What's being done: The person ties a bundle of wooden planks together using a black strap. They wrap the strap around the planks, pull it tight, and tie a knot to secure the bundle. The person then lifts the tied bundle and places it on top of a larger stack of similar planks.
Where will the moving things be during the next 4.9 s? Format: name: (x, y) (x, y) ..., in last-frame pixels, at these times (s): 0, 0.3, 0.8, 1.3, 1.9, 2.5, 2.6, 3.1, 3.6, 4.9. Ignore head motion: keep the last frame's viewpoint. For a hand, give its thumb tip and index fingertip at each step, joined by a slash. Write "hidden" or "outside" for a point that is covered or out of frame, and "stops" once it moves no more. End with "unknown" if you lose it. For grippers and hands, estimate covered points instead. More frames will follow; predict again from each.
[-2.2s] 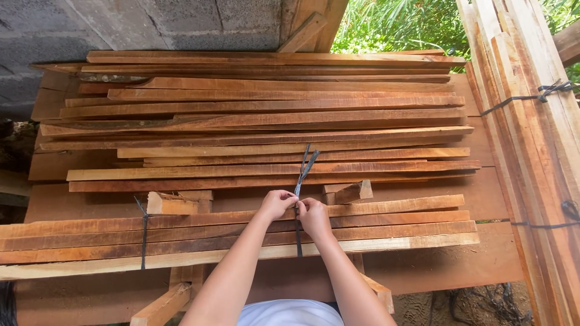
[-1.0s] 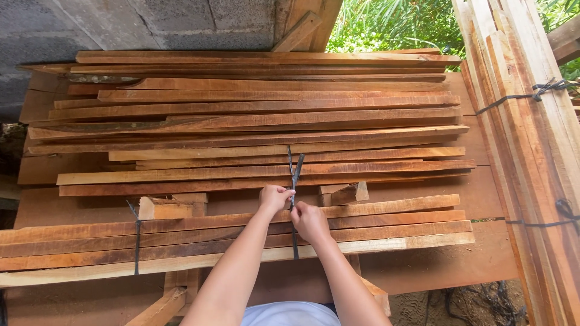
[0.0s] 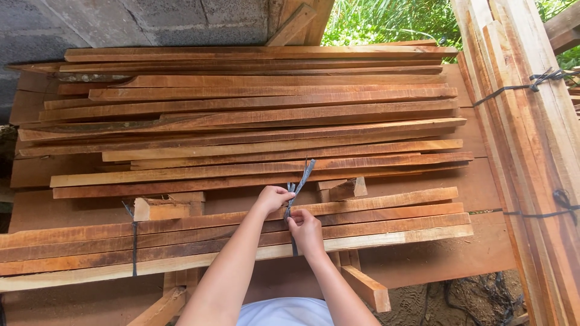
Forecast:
black strap: (289, 210) (290, 209) (292, 209) (290, 208) (291, 207) (290, 206) (291, 206) (291, 208) (288, 222) (288, 222)
left hand: (295, 197)/(291, 197) (293, 196)/(291, 197) (292, 194)/(289, 195) (291, 193)/(289, 195) (290, 193)/(289, 196) (287, 193)/(287, 194) (288, 194)/(288, 195) (287, 193)/(287, 196) (275, 208)/(264, 193) (261, 267)/(236, 213)
right hand: (289, 221)/(291, 217) (286, 222)/(287, 222) (296, 213)/(296, 206) (297, 213)/(301, 204) (305, 206)/(303, 200) (290, 208)/(294, 207) (289, 211)/(294, 212) (291, 214)/(299, 221) (298, 217)/(306, 207) (286, 229)/(304, 200)

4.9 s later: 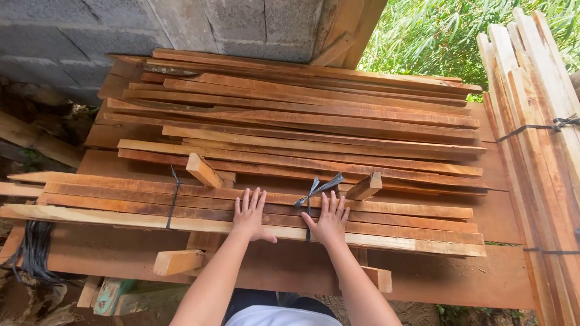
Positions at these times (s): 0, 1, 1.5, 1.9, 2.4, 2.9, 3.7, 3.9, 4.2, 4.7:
tied bundle of wooden planks: (263, 215) (260, 211) (260, 210) (255, 216) (249, 228) (250, 226) (276, 232) (275, 227) (274, 229) (277, 232)
left hand: (275, 243)/(263, 192) (267, 239)/(269, 199) (265, 237)/(269, 200) (265, 249)/(263, 234) (237, 255)/(240, 243) (241, 253)/(241, 246) (261, 241)/(265, 238) (257, 250)/(262, 246) (287, 260)/(294, 252) (268, 247)/(271, 221)
right hand: (303, 215)/(324, 194) (277, 206)/(292, 198) (272, 209)/(290, 200) (266, 223)/(286, 199) (266, 238)/(281, 205) (267, 233)/(277, 211) (295, 246)/(300, 219) (296, 248)/(300, 225) (293, 251)/(299, 226) (300, 251)/(305, 225)

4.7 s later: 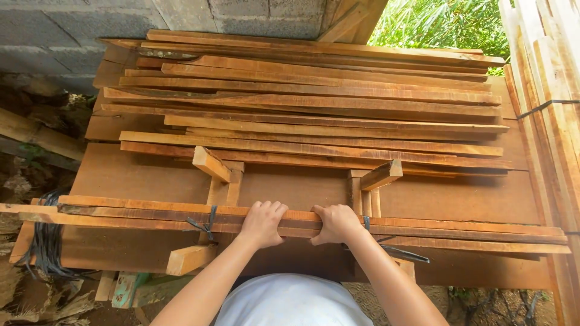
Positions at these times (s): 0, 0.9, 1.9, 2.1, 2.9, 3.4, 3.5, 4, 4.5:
tied bundle of wooden planks: (290, 224) (289, 223) (286, 207) (286, 208) (287, 210) (287, 207) (286, 205) (285, 208) (286, 221)
left hand: (280, 238)/(283, 212) (283, 224)/(293, 234) (282, 215)/(289, 218) (283, 216)/(290, 218) (270, 219)/(277, 224) (239, 209)/(254, 214) (239, 208)/(255, 213) (241, 196)/(255, 214) (232, 232)/(257, 244)
right hand: (314, 243)/(318, 215) (295, 205)/(303, 212) (296, 191)/(317, 190) (297, 195)/(316, 188) (295, 192)/(315, 194) (296, 196)/(313, 194) (295, 197)/(312, 190) (301, 195)/(314, 195) (308, 233)/(317, 206)

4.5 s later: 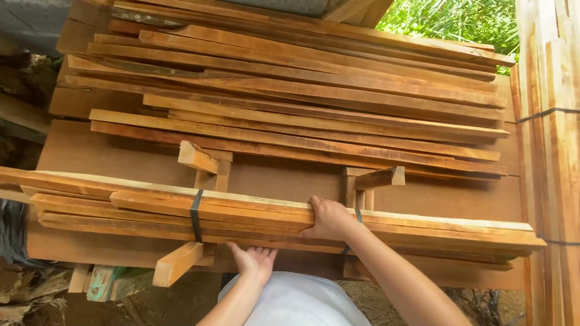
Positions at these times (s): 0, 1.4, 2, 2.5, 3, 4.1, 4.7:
tied bundle of wooden planks: (281, 223) (285, 222) (289, 219) (285, 210) (308, 244) outside outside
left hand: (224, 234)/(250, 244) (253, 207)/(260, 211) (261, 200)/(266, 210) (252, 210)/(265, 219) (266, 264)/(283, 250) outside outside
right hand: (303, 238)/(313, 207) (306, 208)/(332, 209) (302, 200)/(309, 210) (300, 187)/(314, 195) (340, 222)/(366, 216) outside outside

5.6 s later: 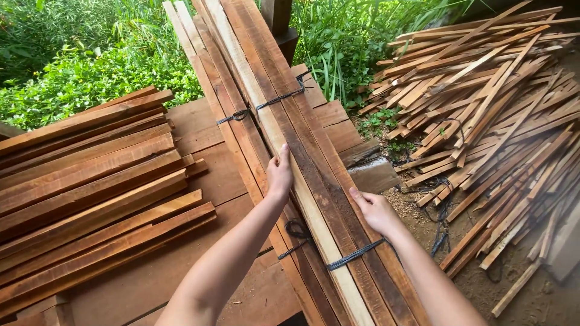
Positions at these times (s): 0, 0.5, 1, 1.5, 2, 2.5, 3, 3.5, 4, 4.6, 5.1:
tied bundle of wooden planks: (310, 174) (306, 176) (300, 176) (304, 173) (298, 169) (299, 167) (301, 170) (307, 172) (309, 174) (305, 176) (309, 135)
left hand: (287, 145)/(284, 157) (298, 177)/(275, 169) (300, 197)/(284, 194) (305, 201)/(292, 207) (308, 202)/(295, 207) (318, 203)/(295, 209) (308, 201)/(289, 208) (306, 191)/(284, 190) (284, 120)/(269, 128) (281, 134)/(269, 134) (240, 214)/(240, 200)
right hand: (353, 190)/(350, 196) (332, 198)/(341, 193) (333, 195)/(343, 205) (340, 208)/(347, 212) (334, 208)/(347, 217) (339, 202)/(349, 210) (352, 201)/(348, 210) (349, 187)/(351, 184) (304, 117)/(310, 129) (299, 123)/(312, 111) (282, 187)/(294, 166)

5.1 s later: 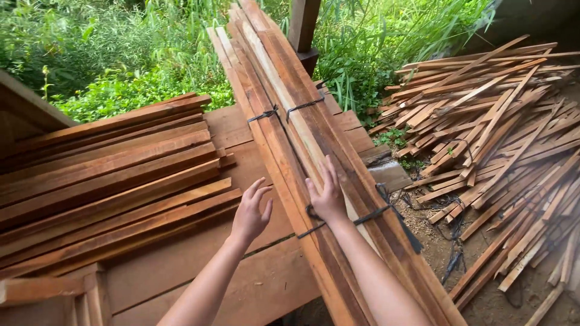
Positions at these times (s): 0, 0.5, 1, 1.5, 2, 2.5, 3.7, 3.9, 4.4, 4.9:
long thin wooden plank: (63, 254) (63, 254) (63, 254) (63, 254) (63, 254) (65, 272) (76, 263) (47, 257) outside (95, 322)
left hand: (270, 202)/(271, 190) (137, 258)/(133, 245) outside outside outside outside outside outside outside outside
right hand: (307, 181)/(318, 163) (187, 240)/(200, 208) outside outside outside outside outside outside outside outside

